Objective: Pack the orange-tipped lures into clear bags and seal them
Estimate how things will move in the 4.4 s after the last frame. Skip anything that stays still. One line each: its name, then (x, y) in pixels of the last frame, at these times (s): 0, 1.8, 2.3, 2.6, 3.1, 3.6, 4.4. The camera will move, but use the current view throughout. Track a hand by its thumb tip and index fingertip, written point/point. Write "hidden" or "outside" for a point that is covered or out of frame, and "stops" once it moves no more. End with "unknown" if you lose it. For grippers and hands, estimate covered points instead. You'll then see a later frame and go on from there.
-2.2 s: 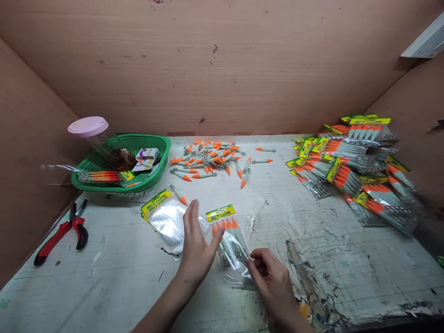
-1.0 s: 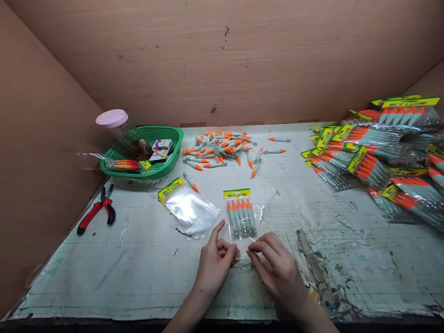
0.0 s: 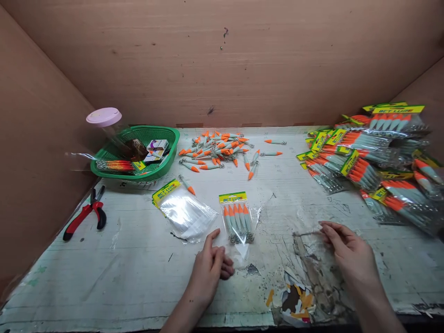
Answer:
clear lure bag with yellow header: (237, 225) (238, 234) (418, 177) (415, 183) stops
clear lure bag with yellow header: (181, 210) (181, 210) (181, 210) (181, 210) (180, 209) (195, 222) (199, 203)
orange-tipped lure: (253, 171) (253, 171) (253, 171) (253, 171) (253, 171) (253, 171) (247, 196)
right hand: (324, 227)/(319, 226) (259, 250)/(260, 247) (440, 173)/outside (363, 203)/(364, 201) (244, 234)/(243, 237) (223, 232)/(225, 239) (255, 199)/(250, 198)

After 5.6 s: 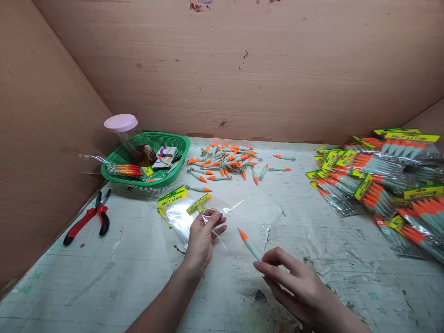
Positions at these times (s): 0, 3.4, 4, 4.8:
clear lure bag with yellow header: (212, 220) (214, 221) (234, 218) (241, 227)
orange-tipped lure: (250, 245) (269, 269) (239, 230) (244, 228)
left hand: (220, 212)/(214, 212) (221, 210)/(221, 214) (239, 225)/(244, 219) (238, 227)/(252, 226)
right hand: (277, 279)/(256, 269) (301, 311)/(288, 291) (262, 261)/(251, 250) (270, 259)/(255, 252)

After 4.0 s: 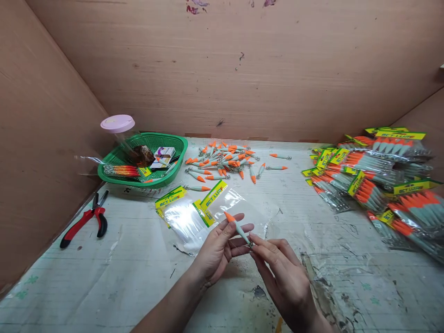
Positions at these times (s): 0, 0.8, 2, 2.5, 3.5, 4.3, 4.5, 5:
clear lure bag with yellow header: (232, 215) (240, 223) (234, 231) (224, 225) (219, 219) (223, 218) (223, 217) (217, 217)
orange-tipped lure: (237, 228) (242, 225) (228, 235) (220, 227) (213, 221) (219, 224) (221, 225) (213, 222)
orange-tipped lure: (261, 171) (261, 171) (261, 171) (260, 169) (266, 196) (230, 227) (226, 223) (216, 216)
left hand: (238, 222)/(242, 217) (237, 224)/(250, 223) (233, 224)/(238, 219) (224, 215)/(229, 210) (217, 212)/(221, 205) (223, 215)/(231, 208) (225, 215)/(233, 208) (215, 211)/(220, 204)
right hand: (260, 257)/(250, 245) (268, 254)/(253, 247) (253, 251)/(262, 248) (256, 182)/(249, 180) (283, 200)/(275, 199) (253, 246)/(243, 236) (254, 244)/(245, 238) (275, 207)/(274, 208)

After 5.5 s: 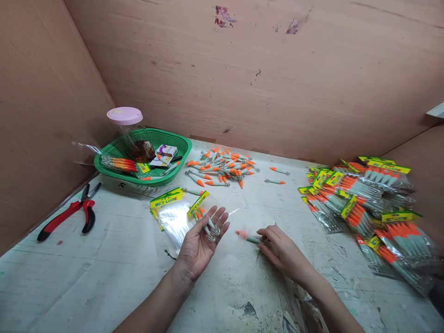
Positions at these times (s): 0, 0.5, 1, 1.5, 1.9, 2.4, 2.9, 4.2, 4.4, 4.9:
clear lure bag with yellow header: (210, 220) (210, 221) (211, 222) (221, 228) (221, 227) (223, 230) (221, 231) (218, 233) (219, 233) (215, 230)
orange-tipped lure: (205, 226) (205, 226) (205, 226) (215, 231) (216, 235) (217, 235) (215, 234) (212, 234) (214, 235) (211, 234)
orange-tipped lure: (210, 221) (210, 221) (210, 222) (221, 228) (222, 231) (222, 232) (220, 231) (217, 229) stops
orange-tipped lure: (249, 238) (248, 245) (248, 250) (244, 249) (237, 228) (231, 229) (235, 232) (222, 224) (223, 226) (220, 223)
orange-tipped lure: (275, 181) (275, 181) (275, 181) (275, 181) (275, 181) (275, 181) (275, 181) (269, 195) (272, 213) (266, 219)
left hand: (209, 216)/(214, 207) (210, 216)/(214, 207) (210, 216)/(214, 207) (222, 224)/(226, 217) (225, 226)/(231, 217) (224, 226)/(231, 218) (223, 224)/(229, 218) (220, 223)/(223, 215) (221, 225)/(224, 216) (217, 220)/(220, 214)
right hand: (265, 243)/(257, 238) (265, 260)/(256, 254) (267, 270)/(258, 269) (263, 279)/(246, 272) (253, 260)/(243, 247) (253, 257)/(243, 251) (255, 261)/(248, 260) (270, 193)/(268, 189) (277, 214)/(269, 210) (276, 241)/(269, 234)

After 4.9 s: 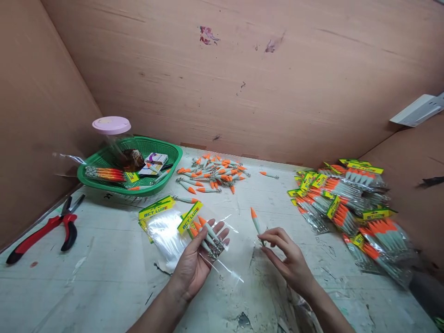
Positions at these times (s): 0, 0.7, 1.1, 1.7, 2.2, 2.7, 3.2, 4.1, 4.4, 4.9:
clear lure bag with yellow header: (207, 239) (212, 241) (216, 240) (218, 246) (212, 238) (211, 240) (216, 243) (222, 245) (223, 247) (234, 261)
orange-tipped lure: (202, 242) (206, 245) (211, 248) (210, 250) (206, 247) (204, 246) (209, 249) (213, 252) (215, 255) hidden
orange-tipped lure: (207, 237) (212, 241) (216, 243) (216, 245) (211, 242) (209, 241) (214, 243) (219, 248) (222, 250) hidden
orange-tipped lure: (210, 231) (217, 237) (221, 239) (220, 241) (216, 237) (214, 236) (220, 240) (224, 244) (227, 245) hidden
orange-tipped lure: (257, 224) (224, 240) (225, 238) (224, 234) (220, 229) (219, 230) (225, 235) (228, 238) (232, 240) (241, 256)
orange-tipped lure: (269, 175) (269, 175) (269, 175) (269, 175) (266, 186) (265, 225) (251, 267) (237, 242) (238, 242) (248, 257)
left hand: (208, 228)/(212, 221) (215, 233)/(218, 225) (219, 237)/(226, 229) (214, 233)/(222, 227) (211, 232)/(217, 225) (215, 235)/(216, 225) (217, 234)/(221, 226) (225, 240)/(230, 232) (229, 245)/(236, 242) (239, 274)/(231, 238)
right hand: (267, 245)/(260, 239) (254, 276)/(236, 262) (255, 266)/(246, 264) (271, 192)/(273, 193) (263, 190)/(265, 185) (268, 241)/(260, 234) (268, 312)/(254, 303) (263, 276)/(250, 270) (259, 269)/(255, 266) (252, 288)/(248, 295)

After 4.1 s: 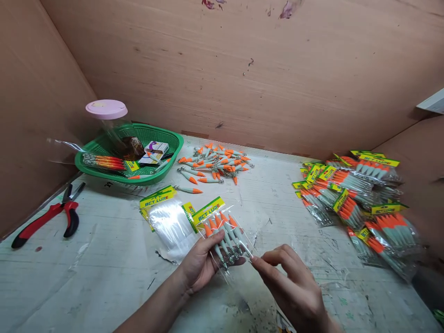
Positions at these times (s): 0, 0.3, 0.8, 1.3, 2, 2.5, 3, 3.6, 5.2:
clear lure bag with yellow header: (223, 236) (225, 239) (235, 252) (233, 253) (230, 248) (228, 247) (231, 245) (233, 264) hidden
orange-tipped lure: (214, 243) (217, 246) hidden hidden (221, 251) (220, 252) (223, 252) (222, 269) hidden
orange-tipped lure: (220, 239) (223, 242) hidden hidden (226, 251) (224, 251) (227, 250) (228, 268) hidden
orange-tipped lure: (225, 235) (229, 236) hidden hidden (230, 250) (229, 250) (232, 250) (233, 267) hidden
orange-tipped lure: (230, 230) (234, 232) (238, 247) (237, 248) (235, 249) (235, 250) (237, 249) (239, 267) hidden
orange-tipped lure: (239, 235) (242, 235) (257, 253) (257, 252) (246, 252) (245, 252) (251, 254) (250, 266) hidden
left hand: (226, 231)/(232, 224) (231, 237)/(238, 234) (240, 266)/(233, 229) (243, 274)/(249, 243) (226, 286)/(212, 259) (222, 285)/(211, 261) (221, 294)/(232, 299) (218, 292)/(219, 302) unknown
right hand: (266, 268)/(252, 263) (261, 262)/(257, 258) (253, 278)/(248, 285) (253, 273)/(248, 280) (227, 300)/(228, 308) (295, 271)/(291, 276) (259, 295)/(244, 293) (253, 287)/(251, 297) unknown

